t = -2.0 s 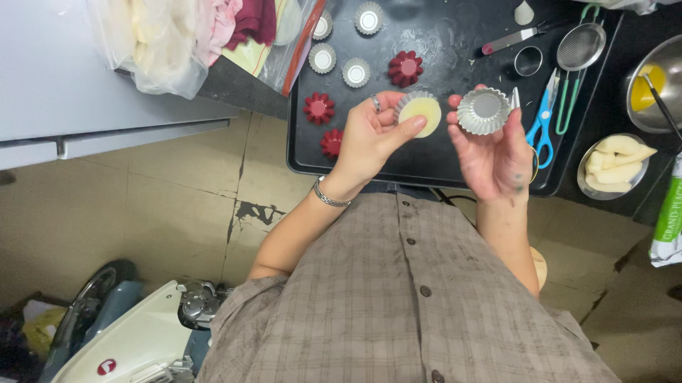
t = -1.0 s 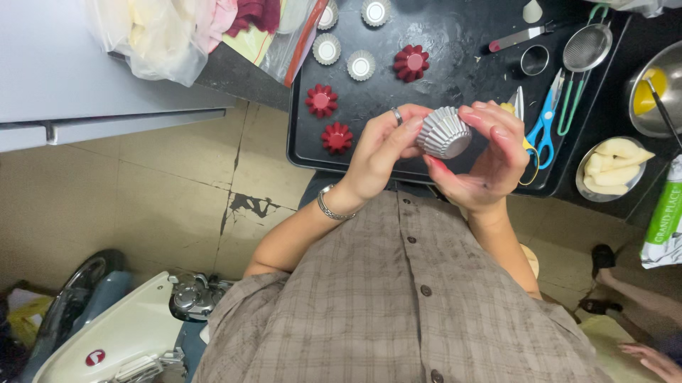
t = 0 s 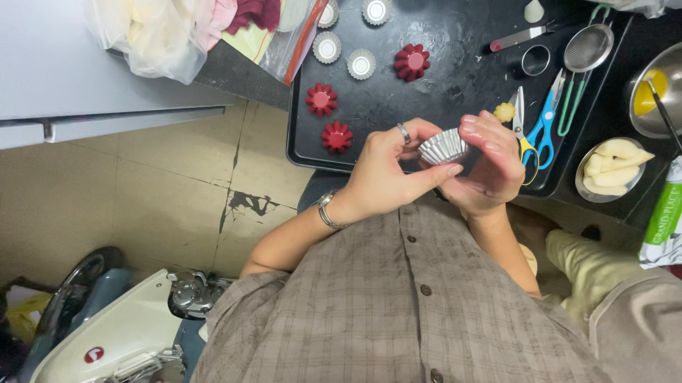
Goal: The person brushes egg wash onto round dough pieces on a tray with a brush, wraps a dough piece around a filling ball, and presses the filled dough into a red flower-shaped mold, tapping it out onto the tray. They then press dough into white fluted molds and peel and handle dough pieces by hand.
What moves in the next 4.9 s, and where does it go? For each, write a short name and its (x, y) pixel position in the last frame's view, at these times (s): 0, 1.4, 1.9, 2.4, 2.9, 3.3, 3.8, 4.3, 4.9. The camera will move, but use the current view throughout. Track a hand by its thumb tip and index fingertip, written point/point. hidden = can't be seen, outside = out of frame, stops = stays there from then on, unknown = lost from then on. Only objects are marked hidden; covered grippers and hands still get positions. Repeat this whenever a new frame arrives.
silver fluted tart mold: (443, 148) (394, 135) (463, 81) (478, 45) stops
clear zip bag with red seal: (294, 39) (294, 39) (294, 39) (294, 39) (293, 11) outside outside outside outside
left hand: (452, 171)/(449, 140) (397, 146)/(393, 127) (468, 88)/(466, 64) (364, 79)/(369, 48) (283, 25)/(282, 20) (254, 4)/outside outside outside (286, 17)/outside
right hand: (422, 161)/(494, 138) (442, 124)/(451, 105) (486, 123)/(492, 115) (482, 121)/(486, 114) (349, 88)/(347, 77) (266, 25)/(268, 21) outside outside outside

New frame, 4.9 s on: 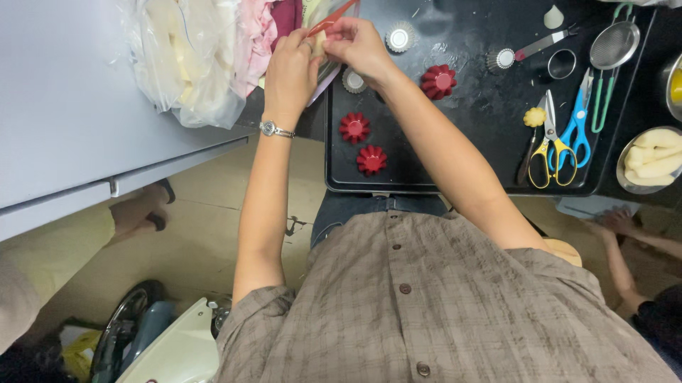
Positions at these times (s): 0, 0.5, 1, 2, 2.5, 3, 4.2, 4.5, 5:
clear zip bag with red seal: (325, 23) (322, 26) (320, 29) (313, 39) (330, 61) stops
thin pale dough disc: hidden hidden hidden (348, 16) (429, 88) (470, 97) (481, 104) stops
thin pale dough disc: (319, 44) (325, 53) (326, 58) (342, 46) (417, 116) (414, 147) (457, 144) (449, 143) (454, 141)
left hand: (319, 58)/(313, 39) (322, 55)/(318, 43) (322, 52)/(317, 45) (305, 44)/(296, 45) (417, 113)/(415, 92) (421, 134)/(427, 130) (443, 134)/(450, 137) (434, 131)/(438, 137) (437, 126)/(441, 131)
right hand: (312, 41)/(314, 26) (320, 45)/(314, 26) (323, 50)/(316, 33) (348, 41)/(344, 23) (433, 112)/(433, 98) (461, 126)/(469, 108) (461, 148)/(468, 133) (460, 153)/(466, 147) (469, 139)/(467, 135)

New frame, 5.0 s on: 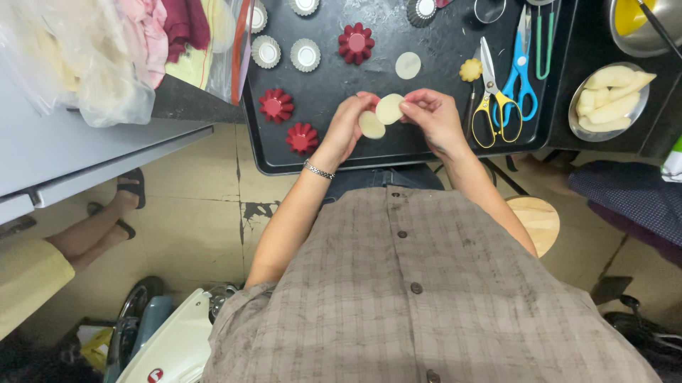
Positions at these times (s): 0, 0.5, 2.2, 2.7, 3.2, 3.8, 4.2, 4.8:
thin pale dough disc: (390, 109) hidden (412, 105) (412, 105) (412, 105) (412, 105) (412, 105) hidden
thin pale dough disc: (371, 124) (380, 102) (363, 94) stops
left hand: (369, 95)/(375, 99) (379, 105)/(384, 105) unknown
right hand: (406, 104)/(405, 100) (386, 113)/(387, 104) (449, 115)/(451, 112) (445, 115)/(447, 113) (429, 104)/(430, 99) (401, 76)/(398, 70) (394, 98)/(396, 86) (396, 107)/(398, 86)

